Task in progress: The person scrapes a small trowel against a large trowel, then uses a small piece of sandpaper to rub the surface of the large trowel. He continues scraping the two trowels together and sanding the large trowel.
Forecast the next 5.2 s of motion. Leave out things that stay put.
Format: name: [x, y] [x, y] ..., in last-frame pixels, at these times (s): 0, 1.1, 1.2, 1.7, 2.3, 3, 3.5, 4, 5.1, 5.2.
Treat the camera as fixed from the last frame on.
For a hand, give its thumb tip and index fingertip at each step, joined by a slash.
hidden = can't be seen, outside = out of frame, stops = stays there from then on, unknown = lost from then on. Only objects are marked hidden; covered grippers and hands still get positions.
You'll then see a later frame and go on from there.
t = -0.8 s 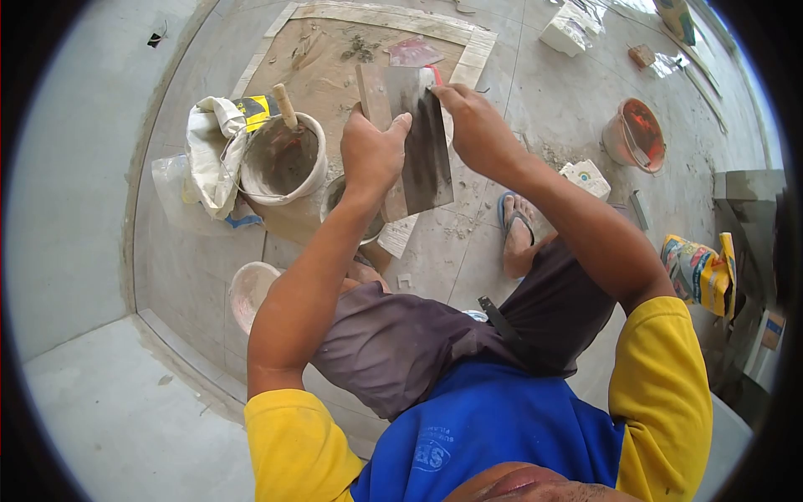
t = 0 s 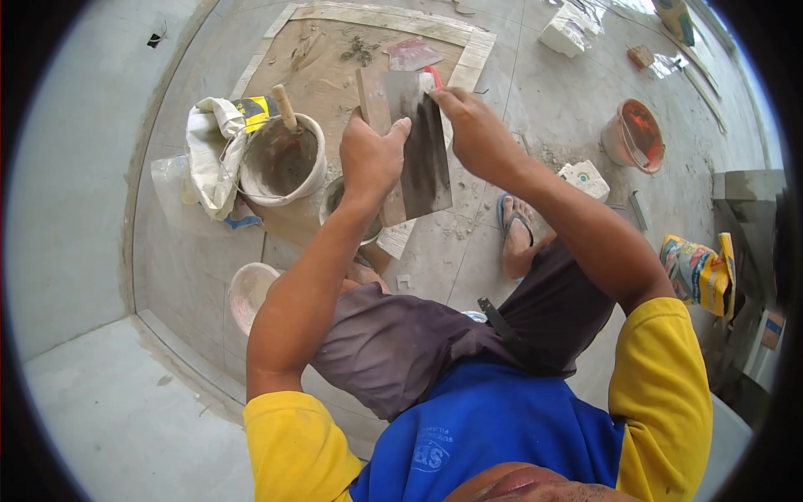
large steel trowel with wooden grip: [405, 144] [406, 146] [409, 144] [407, 145] [408, 145] [409, 145] [411, 144] [409, 144] [425, 139] [424, 139]
small steel scraper trowel: [434, 95] [433, 97] [440, 97] [437, 96] [442, 96] [437, 96] [441, 94] [441, 96] [495, 107] [495, 108]
left hand: [406, 120]/[385, 115] [406, 122]/[385, 115] [408, 122]/[388, 115] [408, 123]/[387, 116] [409, 124]/[388, 116] [409, 123]/[389, 117] [411, 123]/[390, 115] [409, 123]/[388, 117] [424, 114]/[413, 103] [425, 114]/[414, 102]
right hand: [460, 117]/[437, 91] [456, 119]/[437, 97] [462, 116]/[440, 90] [463, 118]/[441, 91] [466, 114]/[441, 90] [463, 120]/[437, 92] [466, 115]/[438, 86] [465, 114]/[439, 87] [480, 76]/[482, 40] [479, 75]/[482, 40]

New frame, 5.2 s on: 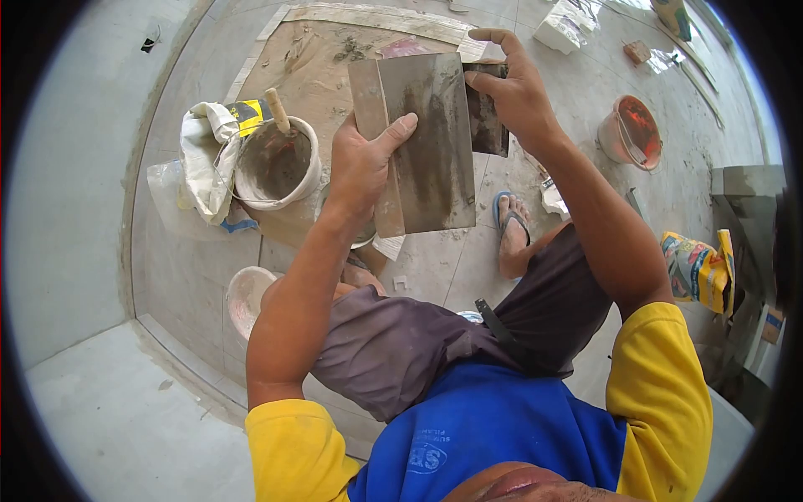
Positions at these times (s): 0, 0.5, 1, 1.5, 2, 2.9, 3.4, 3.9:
large steel trowel with wooden grip: [414, 143] [415, 142] [414, 142] [418, 144] [375, 124] [381, 127] [364, 126] [377, 137]
small steel scraper trowel: [487, 109] [486, 113] [485, 119] [488, 122] [473, 110] [445, 116] [485, 76] [396, 121]
left hand: [414, 117]/[404, 105] [417, 117]/[405, 106] [417, 116]/[403, 106] [421, 121]/[407, 108] [356, 98]/[362, 96] [370, 103]/[367, 100] [342, 95]/[381, 103] [396, 127]/[429, 138]
right hand: [469, 75]/[472, 40] [473, 68]/[474, 42] [460, 71]/[467, 52] [467, 63]/[466, 64] [481, 58]/[488, 57] [447, 88]/[462, 70] [490, 47]/[494, 50] [430, 129]/[404, 115]

